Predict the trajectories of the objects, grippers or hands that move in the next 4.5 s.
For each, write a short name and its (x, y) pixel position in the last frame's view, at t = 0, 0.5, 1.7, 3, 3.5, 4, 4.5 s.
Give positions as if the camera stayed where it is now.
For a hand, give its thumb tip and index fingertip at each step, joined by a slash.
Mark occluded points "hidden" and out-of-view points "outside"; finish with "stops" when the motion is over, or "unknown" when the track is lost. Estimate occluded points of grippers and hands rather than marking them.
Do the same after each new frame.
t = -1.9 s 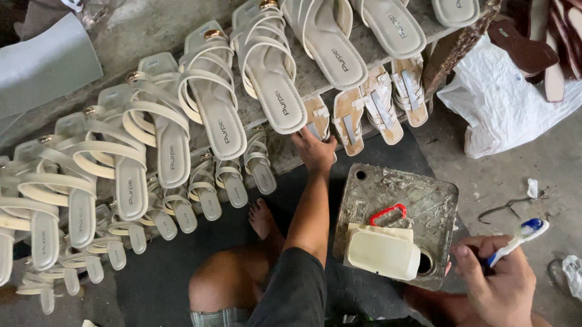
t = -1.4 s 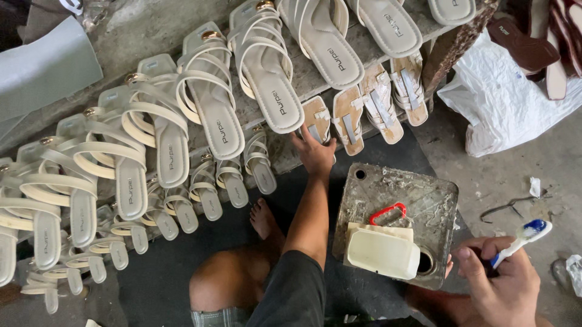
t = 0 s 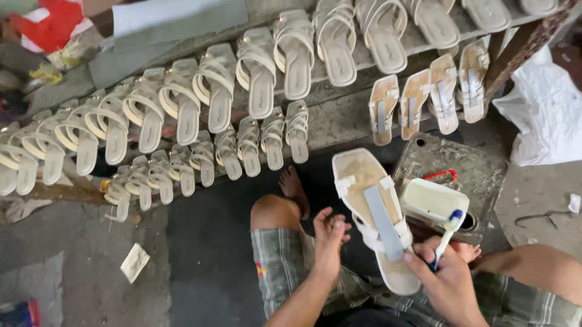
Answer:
blue and white toothbrush: (446, 239) (443, 237) (415, 284) (426, 300) (432, 293) (438, 275) (441, 270)
cream strappy sandal with tan underside: (376, 218) (364, 274) (389, 255) (396, 273) (401, 280) (401, 294) (395, 296)
left hand: (342, 218)/(334, 205) (322, 217)/(366, 223) (398, 309)/(380, 280) (401, 319)/(384, 268) outside/(392, 258) (391, 296)/(401, 239) (379, 263)/(400, 226)
right hand: (409, 258)/(427, 262) (446, 250)/(457, 242) (426, 299)/(422, 285) (435, 309)/(436, 296) (438, 303)/(440, 289) (445, 281)/(450, 271) (453, 278)/(455, 267)

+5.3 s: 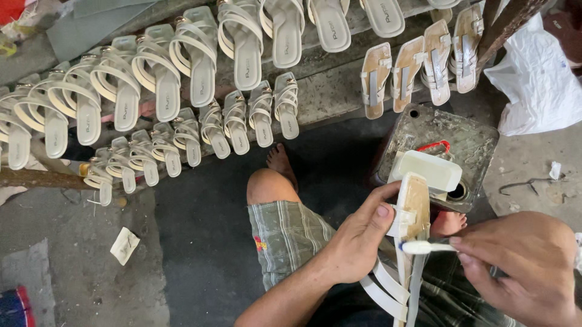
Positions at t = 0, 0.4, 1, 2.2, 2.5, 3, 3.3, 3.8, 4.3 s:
blue and white toothbrush: (446, 247) (447, 217) (440, 262) (458, 185) (451, 184) (437, 223) (442, 225) (429, 247) (424, 258)
cream strappy sandal with tan underside: (409, 250) (415, 253) (382, 238) (363, 211) (365, 211) (400, 231) (402, 229) (398, 216) (397, 207)
left hand: (385, 205)/(402, 185) (388, 210)/(408, 192) (336, 174)/(365, 163) (345, 208)/(374, 213) (346, 207)/(375, 217) (380, 231)/(398, 219) (387, 233)/(405, 217) (381, 225)/(398, 203) (377, 219)/(393, 195)
right hand: (464, 251)/(464, 240) (461, 234)/(462, 224) (431, 270)/(431, 251) (463, 191)/(461, 182) (462, 189)/(459, 180) (442, 230)/(444, 217) (445, 229)/(452, 221) (432, 251)/(439, 243) (430, 261)/(436, 253)

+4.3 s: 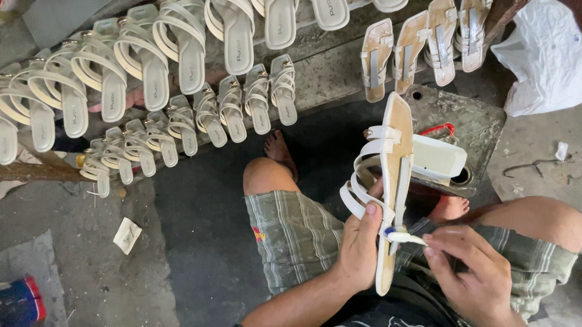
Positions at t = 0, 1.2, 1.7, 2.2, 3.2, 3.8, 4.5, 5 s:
blue and white toothbrush: (421, 242) (419, 243) (411, 266) (470, 192) (423, 241) (422, 252) (432, 236) (438, 237)
cream strappy sandal with tan underside: (393, 191) (384, 181) (377, 168) (385, 184) (384, 197) (388, 195) (402, 212) (406, 214)
left hand: (372, 204)/(389, 178) (367, 191)/(380, 164) (364, 175)/(389, 177) (393, 206)/(377, 173) (386, 220)/(374, 215) (387, 220)/(385, 206) (403, 240)/(397, 207) (419, 253)/(396, 193)
right hand: (428, 244)/(434, 236) (428, 249)/(428, 237) (401, 235)/(419, 227) (436, 193)/(442, 186) (438, 253)/(429, 237) (432, 261)/(429, 247) (443, 244)/(440, 229) (445, 243)/(446, 230)

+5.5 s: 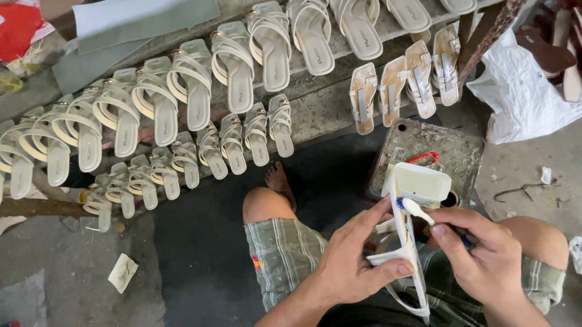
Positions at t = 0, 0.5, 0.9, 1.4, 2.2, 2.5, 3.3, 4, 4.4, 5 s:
blue and white toothbrush: (429, 220) (435, 228) (436, 236) (439, 247) (437, 263) (442, 276) (443, 290) (430, 241) (439, 245) (415, 159)
cream strappy sandal with tan underside: (406, 247) (403, 245) (402, 244) (407, 249) (398, 243) (388, 235) (384, 231) (387, 199) (404, 229) (387, 207)
left hand: (410, 270)/(389, 196) (405, 263)/(383, 185) (401, 260)/(379, 184) (401, 257)/(378, 188) (383, 231)/(364, 178) (376, 223)/(358, 174) (368, 214)/(356, 172) (369, 225)/(342, 180) (398, 249)/(364, 205) (359, 185)/(366, 161)
right hand: (438, 227)/(434, 214) (444, 235)/(442, 222) (447, 241)/(443, 228) (454, 256)/(453, 242) (448, 267)/(446, 252) (455, 278)/(455, 264) (457, 290)/(451, 275) (439, 216)/(419, 208) (442, 207)/(433, 191) (404, 177)/(399, 168)

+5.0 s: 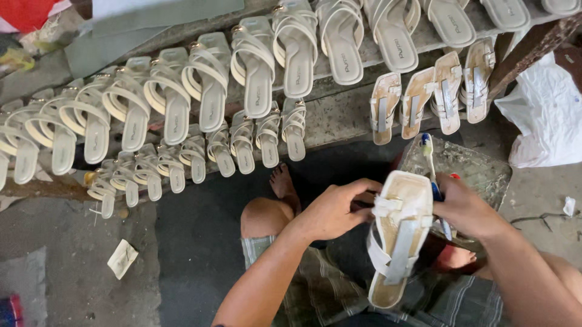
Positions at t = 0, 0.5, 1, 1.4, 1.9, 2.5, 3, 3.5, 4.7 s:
blue and white toothbrush: (435, 184) (570, 172) (551, 166) (549, 161) (551, 164) (557, 165) (547, 171) (541, 198) (454, 218)
cream strappy sandal with tan underside: (400, 236) (358, 120) (363, 123) (359, 124) (360, 125) (353, 118) stops
cream strappy sandal with tan underside: (294, 129) (294, 129) (294, 129) (294, 129) (294, 129) (294, 129) (294, 129) (300, 140) (375, 280)
left hand: (372, 214)/(382, 189) (334, 121)/(329, 106) (339, 113)/(338, 103) (339, 120)/(336, 110) (339, 122)/(333, 109) (336, 126)/(330, 112) (311, 155)/(290, 136) (302, 141)/(285, 134) (367, 291)/(356, 239)
right hand: (420, 203)/(416, 192) (527, 171)/(528, 188) (509, 173)/(520, 191) (506, 170)/(518, 185) (507, 172)/(519, 185) (512, 172)/(527, 187) (508, 171)/(515, 189) (499, 199)/(510, 212) (466, 233)/(460, 218)

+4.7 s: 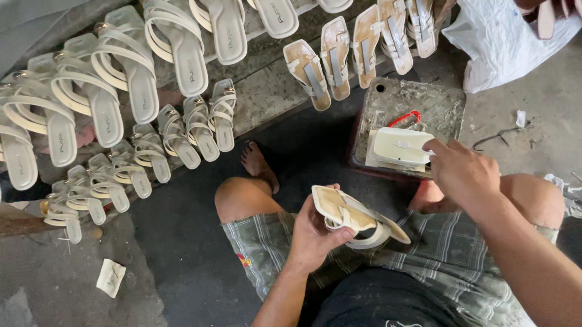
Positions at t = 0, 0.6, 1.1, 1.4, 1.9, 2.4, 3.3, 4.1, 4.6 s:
blue and white toothbrush: (424, 150) (438, 188) (415, 220) (414, 229) (419, 250) (425, 250) (423, 217) (423, 206) (426, 216)
cream strappy sandal with tan underside: (356, 218) (352, 203) (376, 209) (379, 212) (382, 218) (386, 223) (388, 224) (393, 246) (391, 248)
left hand: (352, 232)/(334, 188) (369, 237)/(335, 201) (391, 252)/(373, 223) (393, 258)/(374, 223) (391, 260)/(371, 218) (396, 266)/(375, 213) (389, 252)/(374, 187) (380, 238)/(380, 174) (369, 220)/(380, 172)
right hand: (437, 161)/(430, 149) (453, 198)/(449, 186) (425, 231)/(423, 219) (422, 238)/(424, 225) (427, 255)/(429, 244) (434, 256)/(438, 244) (430, 229)/(433, 217) (433, 214)/(438, 201) (441, 215)/(447, 205)

